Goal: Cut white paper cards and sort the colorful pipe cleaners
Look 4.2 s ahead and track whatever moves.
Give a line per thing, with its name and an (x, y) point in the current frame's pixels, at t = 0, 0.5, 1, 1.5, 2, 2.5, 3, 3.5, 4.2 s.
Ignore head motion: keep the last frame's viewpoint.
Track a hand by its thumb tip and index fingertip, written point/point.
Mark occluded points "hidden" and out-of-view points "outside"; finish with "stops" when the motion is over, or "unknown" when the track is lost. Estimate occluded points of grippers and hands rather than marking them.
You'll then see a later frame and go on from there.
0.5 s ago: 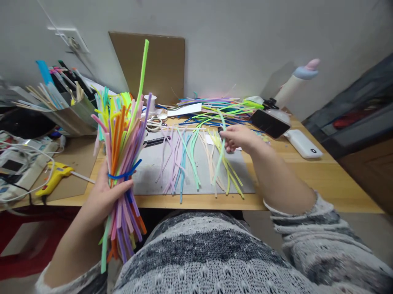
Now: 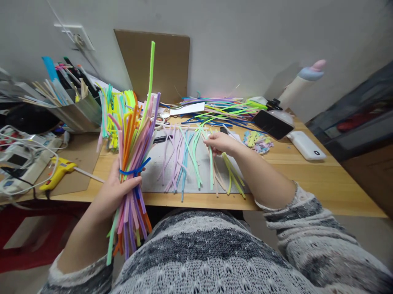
multicolor pipe cleaner bundle with blue tie: hidden (132, 168) (130, 169) (122, 165) (137, 154) (157, 147) (157, 150) (156, 150) (145, 151)
mint green pipe cleaner: (211, 158) (194, 159) (192, 159) (192, 159) hidden hidden hidden hidden hidden
right hand: (201, 143)/(208, 147) (191, 147)/(196, 151) (204, 132)/(203, 133) (196, 154)/(195, 156) (167, 170)/(161, 154) (165, 174)/(163, 147) (177, 175)/(168, 156) (180, 180)/(167, 159) (179, 182)/(180, 182)

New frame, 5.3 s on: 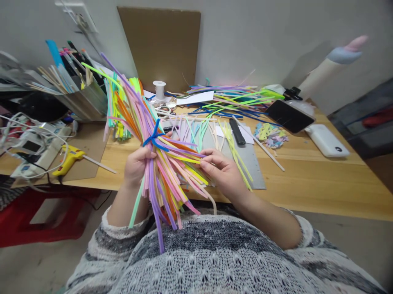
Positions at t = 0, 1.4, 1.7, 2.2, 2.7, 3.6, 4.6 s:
multicolor pipe cleaner bundle with blue tie: (151, 140) (156, 138) (157, 136) (160, 135) (171, 132) (189, 128) (175, 124)
left hand: (158, 155)/(166, 130) (160, 154)/(170, 127) (159, 156)/(172, 131) (156, 155)/(174, 132) unknown
right hand: (201, 164)/(198, 169) (194, 170)/(196, 157) (199, 172)/(201, 156) (201, 172)/(202, 157) (201, 168)/(195, 158) (201, 159)/(196, 140) (196, 159)/(188, 153)

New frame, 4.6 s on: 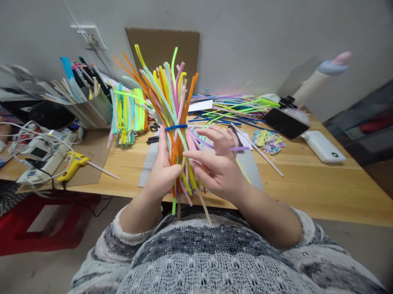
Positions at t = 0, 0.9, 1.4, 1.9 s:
multicolor pipe cleaner bundle with blue tie: (176, 132) (172, 134) (136, 133) (103, 135)
left hand: (188, 166)/(166, 124) (191, 165)/(157, 131) (165, 149)/(128, 135) (142, 149)/(95, 135)
right hand: (196, 164)/(189, 158) (197, 150)/(199, 151) (201, 176)/(200, 180) (250, 164)/(250, 167)

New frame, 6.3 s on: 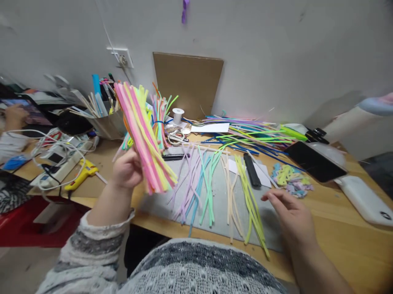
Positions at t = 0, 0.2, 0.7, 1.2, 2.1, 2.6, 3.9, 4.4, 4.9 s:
straight bundle of pink, yellow and green pipe cleaners: (144, 140) (163, 163) (166, 189) (177, 197) (172, 199) (191, 192) (214, 192) (195, 196) (183, 193)
left hand: (146, 160)/(156, 143) (172, 189)/(175, 163) (196, 227)/(188, 199) (194, 226)/(189, 197) (191, 218)/(181, 198) (210, 213)/(197, 192) (219, 209)/(216, 187) (203, 210)/(198, 192) (194, 210)/(186, 192)
right hand: (268, 195)/(266, 200) (242, 214)/(235, 208) (206, 243)/(203, 242) (206, 245)/(217, 253) (193, 262)/(188, 220) (214, 247)/(209, 217) (226, 214)/(225, 212) (207, 215)/(209, 212) (202, 223)/(201, 221)

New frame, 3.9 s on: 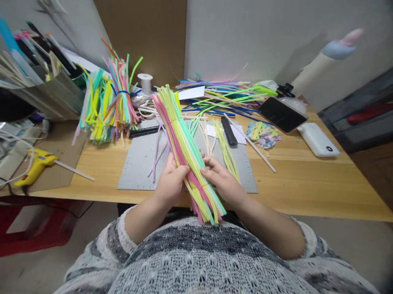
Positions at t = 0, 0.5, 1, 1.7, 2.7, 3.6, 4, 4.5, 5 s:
straight bundle of pink, yellow and green pipe cleaners: (187, 153) (169, 161) (156, 160) (163, 162) (174, 158) (176, 147) (175, 150) (177, 153) (177, 157)
left hand: (194, 167)/(190, 149) (178, 171)/(173, 156) (169, 174)/(159, 159) (172, 179)/(166, 156) (178, 174)/(180, 162) (179, 161)/(182, 148) (177, 168)/(184, 147) (179, 164)/(178, 155) (184, 168)/(181, 154)
right hand: (200, 169)/(201, 169) (182, 174)/(186, 173) (180, 183)/(178, 182) (183, 183)/(189, 176) (184, 174)/(184, 168) (185, 160)/(193, 146) (181, 165)/(188, 148) (186, 165)/(185, 153) (184, 169)/(179, 160)

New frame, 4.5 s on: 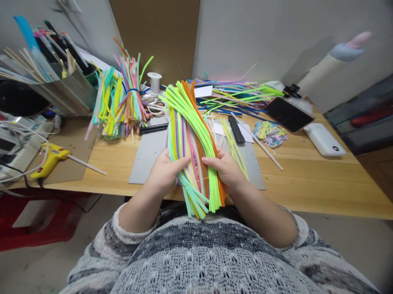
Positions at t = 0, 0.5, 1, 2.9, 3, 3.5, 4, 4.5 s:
straight bundle of pink, yellow and green pipe cleaners: (192, 147) (191, 151) (184, 151) (137, 134) (123, 134) (136, 144) (151, 148) (140, 146)
pale peach pipe cleaner: hidden hidden hidden (172, 162) (164, 162) (223, 159) stops
left hand: (194, 157)/(192, 149) (198, 161)/(194, 149) (199, 160)/(194, 150) (164, 149)/(153, 141) (148, 145)/(139, 141) (151, 148)/(145, 142) (164, 150)/(150, 137) (162, 155)/(141, 145)
right hand: (201, 159)/(198, 147) (198, 162)/(192, 154) (200, 162)/(200, 149) (187, 182)/(192, 190) (197, 188)/(201, 195) (227, 160)/(227, 150) (191, 184)/(189, 183) (181, 185)/(188, 190)

